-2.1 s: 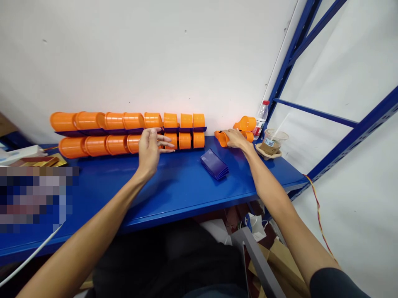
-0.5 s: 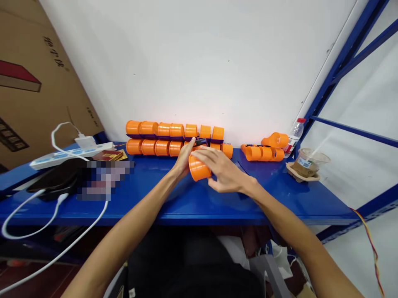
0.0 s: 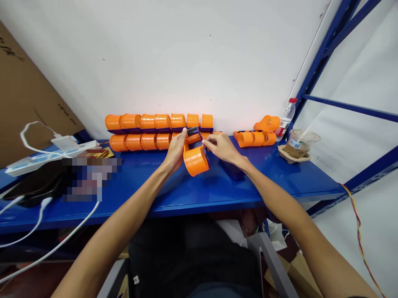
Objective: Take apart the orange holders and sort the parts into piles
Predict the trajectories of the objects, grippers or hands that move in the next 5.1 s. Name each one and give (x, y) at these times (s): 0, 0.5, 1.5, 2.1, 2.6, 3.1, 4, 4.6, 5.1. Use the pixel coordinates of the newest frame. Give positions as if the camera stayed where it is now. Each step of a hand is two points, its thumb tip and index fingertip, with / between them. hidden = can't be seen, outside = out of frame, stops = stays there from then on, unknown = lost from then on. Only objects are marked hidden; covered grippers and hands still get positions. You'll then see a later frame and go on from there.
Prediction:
orange plastic holder: (196, 158) (202, 159) (187, 147) (194, 152) (202, 164) (193, 150) (251, 112) (255, 124) (253, 125)
dark blue curved plate: (198, 144) (203, 143) (227, 153) (231, 159) hidden hidden (228, 162) stops
left hand: (188, 125)/(195, 133) (194, 131)/(193, 142) (174, 123)/(189, 132) (185, 127)/(194, 133) (196, 135)/(201, 146) (171, 126)/(181, 136) (173, 122)/(184, 132) (177, 124)/(185, 133) (176, 126)/(184, 132)
right hand: (203, 140)/(206, 148) (206, 141)/(208, 149) (227, 141)/(225, 143) (231, 146)/(231, 145) (204, 142)/(207, 140) (194, 149)/(198, 144) (258, 107)/(262, 103) (258, 116)/(262, 116) (255, 114)/(256, 112)

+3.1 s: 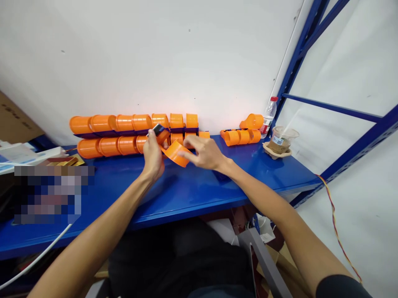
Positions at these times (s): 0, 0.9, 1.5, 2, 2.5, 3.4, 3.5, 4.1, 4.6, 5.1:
orange plastic holder: (176, 151) (237, 110) (241, 122) (239, 123) (243, 122) stops
orange plastic holder: (192, 122) (192, 122) (192, 122) (192, 122) (192, 122) (173, 141) (170, 150) (182, 157) (189, 159) (189, 154)
dark blue curved plate: (192, 130) (192, 130) (192, 130) (192, 130) (192, 130) hidden hidden (181, 143) (185, 144) (185, 139)
left hand: (151, 127)/(163, 137) (153, 122)/(166, 133) (157, 125)/(167, 133) (157, 126)/(167, 133) (156, 123)/(166, 133) (155, 121)/(172, 130) (160, 124)/(173, 130) (169, 127)/(180, 131) unknown
right hand: (178, 150)/(183, 145) (243, 105)/(246, 100) (243, 114)/(247, 114) (240, 112)/(241, 110) (199, 129)/(194, 111) (183, 150)/(152, 131) (180, 159)/(148, 143) (187, 139)/(188, 144) (191, 142)/(195, 148) (191, 139)/(191, 148)

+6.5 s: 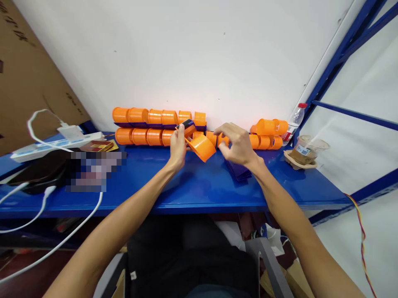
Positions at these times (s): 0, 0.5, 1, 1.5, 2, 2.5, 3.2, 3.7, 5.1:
orange plastic holder: (201, 146) (200, 143) (242, 128) (239, 141) (240, 141) (240, 141) (243, 141) stops
left hand: (183, 121)/(188, 131) (182, 119)/(185, 131) (183, 120)/(188, 130) (184, 127)/(191, 131) (186, 130)/(192, 132) (186, 131)/(192, 132) (187, 130)/(191, 132) (191, 134)/(191, 132) (187, 130)/(186, 130)
right hand: (222, 141)/(210, 135) (207, 152)/(193, 135) (246, 133)/(242, 125) (239, 143)/(236, 138) (239, 142)/(237, 137) (239, 144)/(236, 137) (243, 144)/(240, 138) (247, 141)/(241, 129) (225, 148)/(223, 140)

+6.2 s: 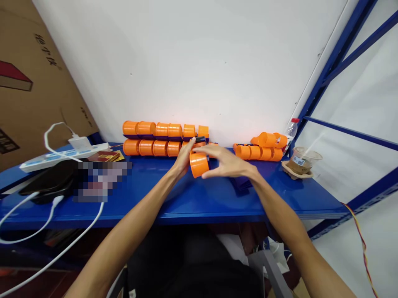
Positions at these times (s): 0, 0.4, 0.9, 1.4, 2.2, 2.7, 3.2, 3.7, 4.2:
orange plastic holder: (199, 163) (205, 165) (207, 167) (191, 154) (201, 158) (201, 157) (250, 127) (250, 136) (250, 138)
dark blue curved plate: hidden (206, 153) (206, 153) (221, 159) (236, 169) stops
left hand: (198, 135)/(203, 140) (202, 137)/(206, 143) (203, 140)/(198, 152) (185, 132)/(200, 141) (192, 136)/(199, 141) (189, 132)/(195, 142) stops
right hand: (204, 166)/(194, 151) (213, 148)/(215, 157) (213, 150)/(212, 157) (223, 148)/(223, 153) (239, 156)/(237, 157) (210, 165)/(194, 150) (252, 137)/(251, 125) (253, 143)/(252, 133) (256, 142)/(251, 131)

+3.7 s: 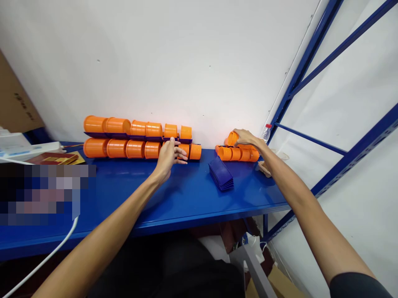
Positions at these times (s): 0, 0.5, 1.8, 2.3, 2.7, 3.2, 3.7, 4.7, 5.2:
orange plastic holder: (195, 151) (195, 151) (191, 163) (184, 155) (184, 156) (187, 158) (187, 165) (194, 168) (189, 160)
stack of dark blue plates: (221, 175) (221, 175) (221, 175) (217, 169) (226, 168) (250, 165) (253, 170) stops
dark blue curved plate: (220, 171) (220, 171) hidden (216, 166) (224, 165) (249, 164) (252, 167) stops
dark blue curved plate: hidden hidden hidden hidden hidden hidden (195, 151) (194, 155) (211, 181)
left hand: (173, 136)/(179, 143) (170, 134)/(176, 142) (183, 138)/(188, 146) (172, 138)/(178, 141) (171, 140)/(178, 142) (176, 139)/(185, 144) (183, 137)/(189, 144) (187, 139)/(189, 150) (172, 135)/(176, 145)
right hand: (235, 146)/(233, 136) (237, 145)/(233, 134) (200, 170)/(186, 155) (216, 177)/(222, 168) (225, 180)/(230, 171) (246, 174)/(252, 170) (199, 149)/(199, 156) (198, 157)/(197, 163) (214, 148)/(208, 144)

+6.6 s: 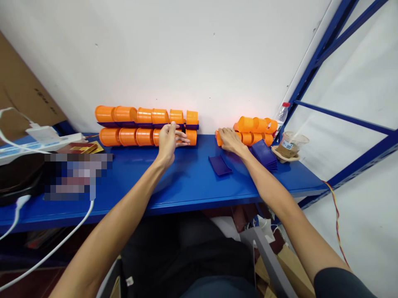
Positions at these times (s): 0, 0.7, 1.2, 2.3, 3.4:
orange plastic holder: (192, 118) (192, 118) (190, 118) (184, 147) (194, 153)
left hand: (174, 116)/(178, 127) (169, 124)/(172, 125) (174, 122)/(174, 126) (179, 120)/(188, 127) unknown
right hand: (224, 140)/(219, 135) (221, 140)/(219, 121) (195, 126)/(187, 110) (192, 142)/(181, 135) (199, 138)/(200, 145)

